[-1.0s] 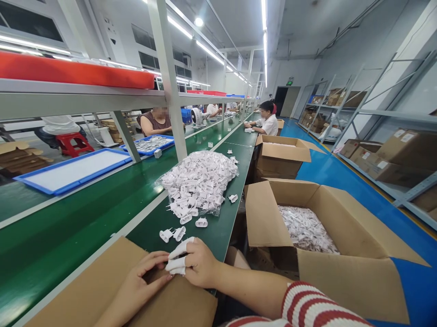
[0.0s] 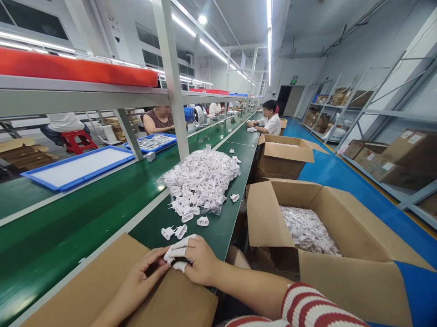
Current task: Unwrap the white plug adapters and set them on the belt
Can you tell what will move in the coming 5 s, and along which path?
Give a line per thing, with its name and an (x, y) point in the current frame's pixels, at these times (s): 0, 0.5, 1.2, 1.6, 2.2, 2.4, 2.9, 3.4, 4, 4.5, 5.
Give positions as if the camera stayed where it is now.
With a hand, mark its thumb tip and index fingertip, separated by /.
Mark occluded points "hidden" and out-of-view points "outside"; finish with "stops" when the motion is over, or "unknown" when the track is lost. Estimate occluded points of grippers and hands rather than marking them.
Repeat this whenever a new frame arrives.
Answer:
white adapter housing: hidden (139, 209) (139, 209) (139, 209) (139, 209) (139, 209) (141, 217) outside outside outside outside
white two-pin plug cap: (169, 257) (168, 261) (169, 261) (169, 260) (172, 284) (172, 280) (172, 275) (164, 275) outside (120, 324) (138, 300)
left hand: (170, 262)/(173, 253) (168, 263)/(173, 256) (170, 262)/(173, 259) (169, 262)/(172, 261) (155, 234)/(153, 228) (134, 215)/(119, 206) (127, 215)/(118, 214) (157, 290)/(153, 281) (160, 295)/(162, 282) (160, 296)/(160, 276) (156, 297)/(158, 295)
right hand: (174, 266)/(167, 257) (175, 263)/(170, 259) (175, 263)/(171, 257) (175, 266)/(171, 257) (177, 284)/(170, 275) (174, 284)/(170, 273) (172, 280)/(168, 269) (171, 263)/(172, 254) (166, 279)/(152, 279) (170, 279)/(155, 284) (168, 282)/(154, 282)

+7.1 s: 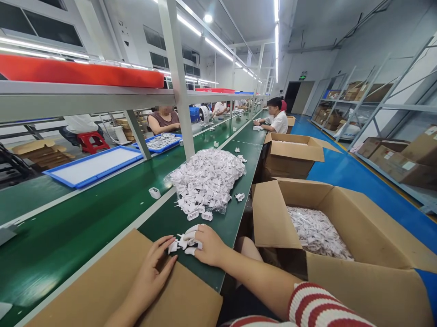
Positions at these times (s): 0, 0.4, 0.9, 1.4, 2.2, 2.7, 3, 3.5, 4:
white adapter housing: (154, 193) (154, 193) (154, 193) (154, 193) (154, 193) (91, 258) (119, 257) (137, 311) outside
white two-pin plug cap: (183, 243) (183, 243) (181, 245) (181, 245) (189, 250) (193, 259) (200, 253) (135, 321) outside
white two-pin plug cap: (173, 246) (172, 252) (172, 252) (173, 252) (179, 251) (176, 259) (176, 259) hidden hidden
left hand: (174, 254)/(176, 240) (175, 255)/(178, 243) (175, 256)/(178, 245) (176, 255)/(179, 245) (172, 249)/(170, 235) (105, 232)/(96, 241) (133, 244)/(121, 243) (170, 280)/(169, 267) (171, 285)/(171, 265)
right hand: (190, 251)/(183, 242) (193, 248)/(184, 243) (189, 250)/(185, 244) (187, 253)/(184, 244) (192, 249)/(189, 245) (191, 247)/(185, 242) (193, 238)/(191, 231) (177, 264)/(180, 250) (170, 278)/(161, 267)

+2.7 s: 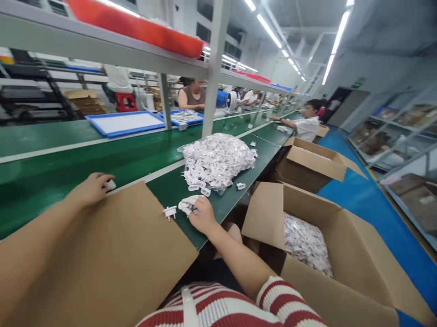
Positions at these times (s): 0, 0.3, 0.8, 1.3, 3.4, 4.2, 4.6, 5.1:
white adapter housing: (109, 185) (130, 189) (135, 224) (113, 235) (97, 164) (97, 164) (97, 164) hidden
white two-pin plug cap: (184, 207) (191, 204) (134, 222) (97, 238) (84, 164) (84, 164) hidden hidden
white two-pin plug cap: (170, 212) (170, 212) hidden hidden (176, 201) stops
left hand: (121, 172)/(114, 178) (141, 187)/(132, 185) (162, 223)/(163, 216) (162, 227)/(165, 215) (172, 192)/(172, 184) (175, 205)/(177, 204) stops
right hand: (185, 207)/(181, 202) (188, 200)/(189, 195) (170, 213)/(176, 205) (162, 222)/(157, 211) (182, 210)/(174, 203) (177, 210)/(175, 202) stops

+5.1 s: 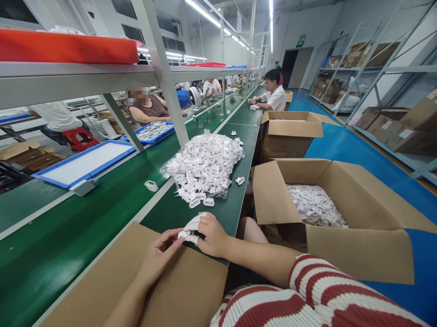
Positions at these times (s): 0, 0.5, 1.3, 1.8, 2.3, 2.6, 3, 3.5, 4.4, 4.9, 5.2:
white adapter housing: (151, 185) (151, 185) (151, 185) (144, 214) (138, 243) (137, 305) outside outside (147, 292) (73, 258) hidden
white two-pin plug cap: (184, 234) (184, 235) (183, 246) (182, 247) (186, 253) (187, 244) (177, 247) (168, 262) (164, 260) (63, 252) hidden
left hand: (183, 238)/(185, 231) (182, 238)/(185, 231) (171, 227)/(171, 218) unknown
right hand: (187, 238)/(184, 232) (187, 238)/(183, 233) (186, 246)/(184, 241) (184, 252)/(191, 247) (188, 255)/(187, 249) (185, 244)/(187, 237) (180, 252)/(181, 240) (182, 258)/(165, 257) (180, 258)/(172, 261) (198, 242)/(192, 227) (203, 229)/(195, 222)

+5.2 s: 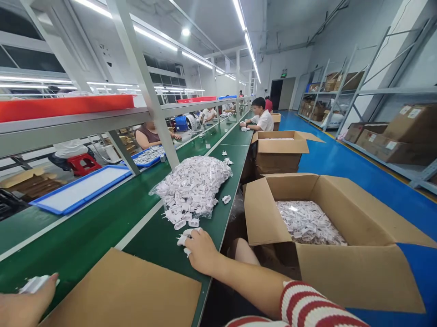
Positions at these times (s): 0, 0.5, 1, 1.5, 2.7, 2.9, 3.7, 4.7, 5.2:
white adapter housing: hidden hidden (133, 202) (133, 202) (133, 202) (133, 202) (102, 249) (144, 284) (140, 284)
white two-pin plug cap: (182, 240) (189, 240) (190, 239) (190, 239) (190, 242) (190, 242) (191, 242) (192, 244) (184, 248)
right hand: (189, 253)/(181, 246) (193, 246)/(186, 239) (193, 241)/(185, 236) (193, 240)/(186, 235) (190, 245)/(185, 239) (190, 245)/(185, 239) (191, 245)/(185, 239) (193, 247)/(184, 242) (184, 249)/(180, 244)

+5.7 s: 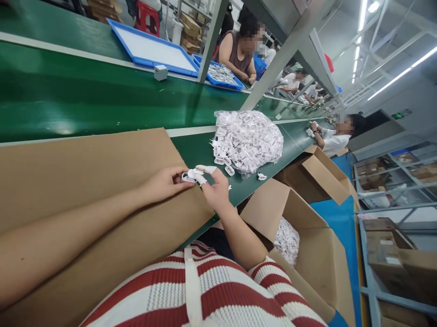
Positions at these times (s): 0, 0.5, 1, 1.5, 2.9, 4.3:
white adapter housing: (188, 177) (189, 177) (193, 175) (191, 176) (121, 94) hidden
white two-pin plug cap: (193, 174) (191, 174) (192, 173) (192, 174) (114, 86) hidden
left hand: (194, 183)/(192, 177) (194, 183)/(194, 175) (193, 182)/(192, 172) (191, 182)/(191, 174) (194, 129)/(189, 117) (196, 161)/(195, 157)
right hand: (199, 176)/(196, 169) (199, 181)/(191, 176) (199, 178)/(192, 169) (195, 181)/(189, 179) (224, 179)/(219, 170) (218, 180)/(218, 172)

